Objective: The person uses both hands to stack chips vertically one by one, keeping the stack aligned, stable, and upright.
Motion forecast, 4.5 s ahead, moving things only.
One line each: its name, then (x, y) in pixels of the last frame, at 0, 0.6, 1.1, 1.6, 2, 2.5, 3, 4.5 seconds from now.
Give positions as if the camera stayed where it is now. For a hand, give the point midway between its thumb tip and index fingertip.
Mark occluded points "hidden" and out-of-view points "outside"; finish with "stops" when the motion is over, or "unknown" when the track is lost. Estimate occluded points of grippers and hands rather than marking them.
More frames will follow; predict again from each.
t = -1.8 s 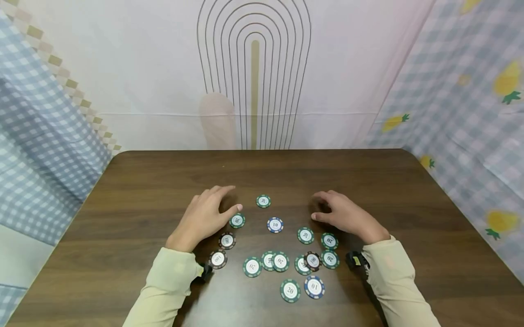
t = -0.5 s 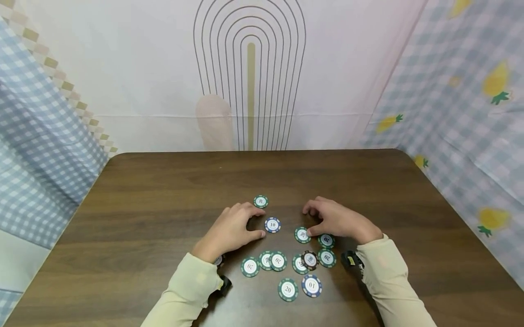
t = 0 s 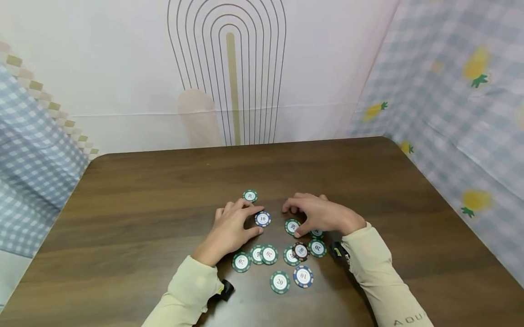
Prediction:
green poker chip: (292, 227) (291, 225) (291, 222) (283, 216) (275, 219) (274, 224) (273, 222) (262, 224)
right hand: (291, 225) (291, 228) (293, 223) (281, 219) (275, 222) (275, 225) (275, 223) (268, 220)

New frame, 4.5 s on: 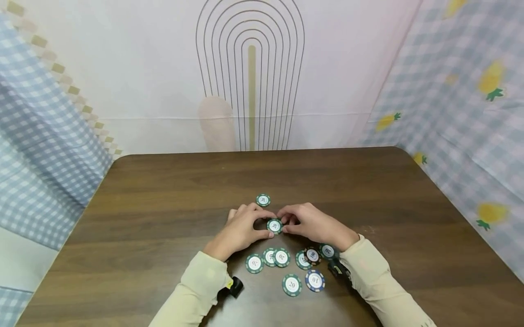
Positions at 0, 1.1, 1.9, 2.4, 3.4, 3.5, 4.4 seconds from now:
green poker chip: (329, 238) (329, 238) (329, 231) (326, 231) (299, 228) (297, 225) (288, 221)
right hand: (281, 223) (327, 232) (330, 233) (325, 231) (298, 229) (296, 226) (286, 223)

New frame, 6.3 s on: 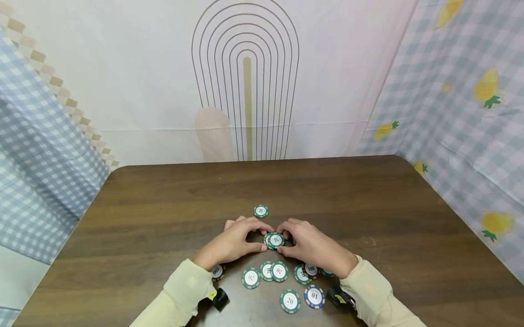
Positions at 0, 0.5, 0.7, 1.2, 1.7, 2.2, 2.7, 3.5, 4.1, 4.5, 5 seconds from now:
right hand: (279, 243) (278, 242) (278, 242) (277, 243) (278, 242) (285, 244) (309, 258) (327, 268) (329, 268) (331, 266) (327, 263)

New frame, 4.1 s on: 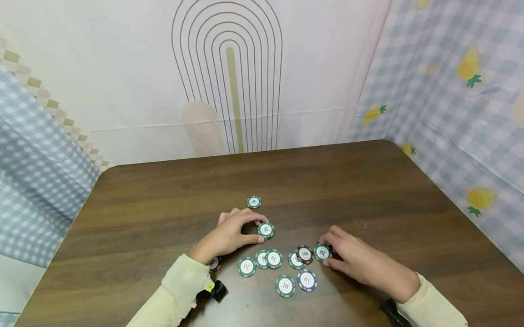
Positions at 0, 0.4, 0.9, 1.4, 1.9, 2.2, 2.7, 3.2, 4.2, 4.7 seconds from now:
green poker chip: (323, 252) (323, 252) (320, 248) (309, 244) (302, 235) (296, 234) (286, 233) (279, 230) (272, 228) (270, 227)
right hand: (321, 254) (323, 252) (319, 249) (310, 246) (303, 236) (297, 235) (287, 234) (280, 231) (271, 229) (270, 229)

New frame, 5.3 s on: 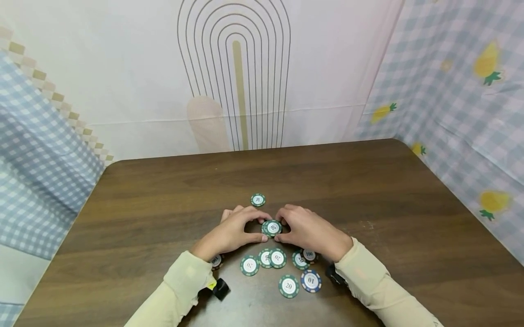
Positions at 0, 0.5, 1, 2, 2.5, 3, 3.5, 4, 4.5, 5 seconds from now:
left hand: (272, 229) (272, 229) (272, 229) (268, 230) (264, 218) (257, 201) stops

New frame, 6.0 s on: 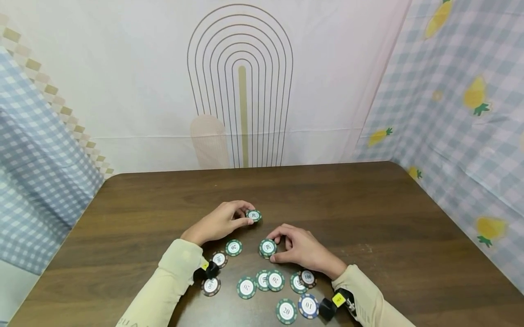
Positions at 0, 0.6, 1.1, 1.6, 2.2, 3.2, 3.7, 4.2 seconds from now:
green poker chip: (254, 215) (253, 214) (255, 221) (255, 221) (255, 222) (261, 232) (262, 235) (263, 238)
left hand: (256, 216) (256, 214) (256, 220) (256, 221) (257, 221) (264, 231) (264, 234) (266, 238)

